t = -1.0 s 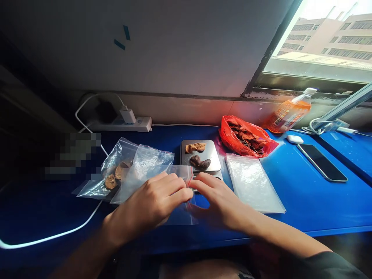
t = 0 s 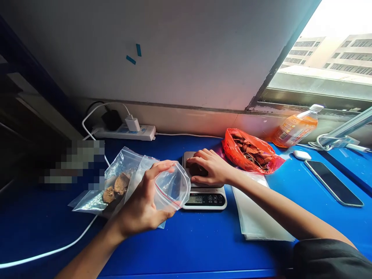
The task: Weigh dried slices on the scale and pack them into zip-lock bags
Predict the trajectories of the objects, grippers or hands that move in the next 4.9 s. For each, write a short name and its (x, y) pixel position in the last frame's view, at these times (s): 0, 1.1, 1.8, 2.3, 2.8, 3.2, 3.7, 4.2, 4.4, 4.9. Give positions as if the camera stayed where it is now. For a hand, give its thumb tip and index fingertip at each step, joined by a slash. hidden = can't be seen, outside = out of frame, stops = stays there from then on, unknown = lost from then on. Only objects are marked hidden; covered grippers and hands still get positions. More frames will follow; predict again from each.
clear zip-lock bag: (166, 188) (163, 185) (185, 184) (192, 212) (188, 205) (192, 180) (154, 200) stops
pair of dried slices, tan and dark: (196, 168) (151, 215) (186, 187) (196, 220) (192, 218) (188, 200) (143, 217) stops
left hand: (174, 200)/(171, 168) (181, 182)/(151, 148) (172, 159)/(170, 158) (193, 174)/(190, 178) (189, 175)/(189, 179) (168, 189)/(166, 187) (141, 149)/(135, 137) (174, 171)/(171, 162) (176, 172)/(173, 161) (176, 176)/(176, 165)
right hand: (191, 181)/(188, 164) (170, 172)/(172, 164) (213, 168)/(212, 158) (198, 176)/(189, 170) (201, 180)/(191, 177) (234, 189)/(225, 188) (259, 159)/(259, 150) (273, 152)/(266, 148) (259, 151)/(252, 149) (253, 158)/(245, 148)

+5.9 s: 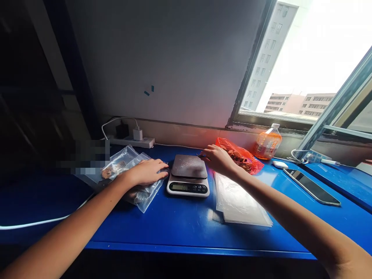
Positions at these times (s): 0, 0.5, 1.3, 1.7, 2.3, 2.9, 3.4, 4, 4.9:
tan dried slice: (203, 157) (190, 166) (190, 166) hidden hidden hidden hidden hidden hidden
large brown dried slice: hidden hidden (230, 144) (189, 165) stops
small brown dried slice: hidden hidden hidden hidden hidden hidden (236, 151) (192, 159) (192, 159)
right hand: (200, 156)/(198, 157) (228, 146)/(225, 146) (229, 141)/(228, 143) (190, 156)/(191, 158) (238, 152)/(235, 153) (234, 160)/(230, 158) (240, 150)/(237, 145) (199, 153)/(196, 153) (235, 164)/(234, 165)

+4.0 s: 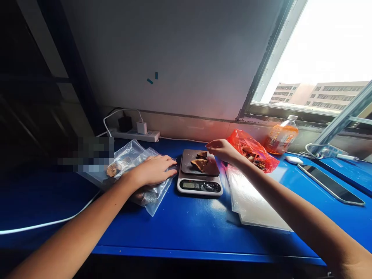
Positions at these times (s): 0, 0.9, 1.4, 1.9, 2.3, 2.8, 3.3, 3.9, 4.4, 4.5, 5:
small brown dried slice: (202, 155) (202, 155) (202, 155) (202, 155) (202, 155) (202, 155) (202, 155) (201, 152) (229, 133) hidden hidden
left hand: (176, 170)/(177, 164) (177, 170)/(177, 163) (176, 171)/(176, 163) (174, 169)/(174, 161) (171, 169)/(171, 161) (171, 169)/(172, 162) (170, 163)/(170, 154) (205, 151)/(200, 152) (229, 137)/(232, 136) (249, 141)/(254, 140) (221, 152)/(229, 147)
right hand: (209, 148)/(206, 148) (248, 160)/(247, 161) (248, 155)/(247, 156) (251, 160)/(251, 160) (247, 159)/(245, 160) (256, 152)/(254, 151) (249, 154)/(247, 153) (260, 149)/(256, 150) (260, 152)/(254, 151) (261, 154)/(255, 153) (258, 152)/(250, 151)

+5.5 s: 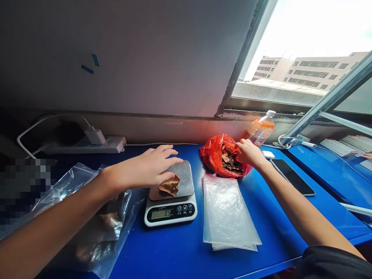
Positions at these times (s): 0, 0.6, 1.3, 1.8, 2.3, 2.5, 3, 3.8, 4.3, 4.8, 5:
round dark-edged dried slice: hidden hidden (229, 156) (213, 163) (201, 184) (202, 184) (206, 176) (238, 156) hidden hidden hidden
left hand: (174, 173)/(182, 162) (164, 178)/(172, 165) (156, 182)/(164, 170) (188, 175)/(190, 159) (201, 193)/(203, 178) (196, 192)/(207, 178) (187, 192)/(200, 170) (126, 181)/(141, 182) (135, 178)/(145, 178) (140, 178)/(149, 181) (139, 179)/(148, 181)
right hand: (239, 151)/(236, 150) (236, 152)/(232, 151) (232, 152)/(232, 150) (222, 174)/(215, 174) (209, 206)/(207, 210) (209, 202)/(205, 208) (213, 178)/(212, 170) (239, 158)/(235, 156) (241, 149)/(240, 145) (235, 160)/(230, 151) (236, 155)/(235, 150)

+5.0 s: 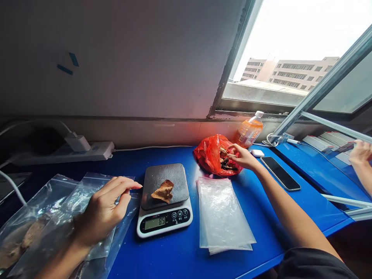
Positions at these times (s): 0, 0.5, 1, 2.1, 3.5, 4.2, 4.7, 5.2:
small pale dried slice: hidden (194, 163) (168, 178) (168, 178) (168, 178) (168, 178) hidden hidden
clear zip-lock bag: (222, 212) (222, 212) (222, 212) (223, 217) (113, 256) (130, 231) (123, 238) (117, 218)
left hand: (130, 189)/(141, 190) (127, 191)/(139, 192) (120, 197)/(138, 198) (109, 196)/(128, 202) (150, 210)/(143, 227) (139, 221)/(139, 242) (146, 252)/(157, 206) (136, 222)/(133, 182)
right hand: (229, 156)/(229, 151) (195, 165)/(196, 162) (196, 172)/(194, 168) (210, 190)/(205, 181) (136, 234)/(144, 202) (166, 216)/(158, 216) (150, 255)/(142, 196) (164, 202)/(161, 188)

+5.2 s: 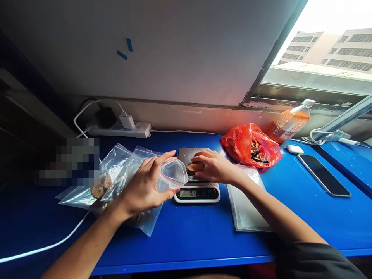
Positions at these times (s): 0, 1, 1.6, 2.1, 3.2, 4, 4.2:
large brown dried slice: (195, 167) (179, 176) (194, 190) (206, 200) (203, 207) (202, 210) (202, 213)
clear zip-lock bag: (166, 177) (171, 181) (187, 178) (203, 186) (203, 189) (202, 192) (201, 196)
left hand: (174, 186)/(174, 153) (183, 189)/(182, 160) (199, 187)/(197, 141) (191, 160)/(189, 155) (183, 157)/(181, 160) (181, 166)/(182, 178) (181, 170)/(180, 182)
right hand: (195, 176)/(192, 164) (190, 186)/(180, 166) (203, 189)/(204, 185) (225, 159)/(225, 157) (228, 166)/(221, 168) (229, 167)/(228, 170) (225, 167)/(224, 164)

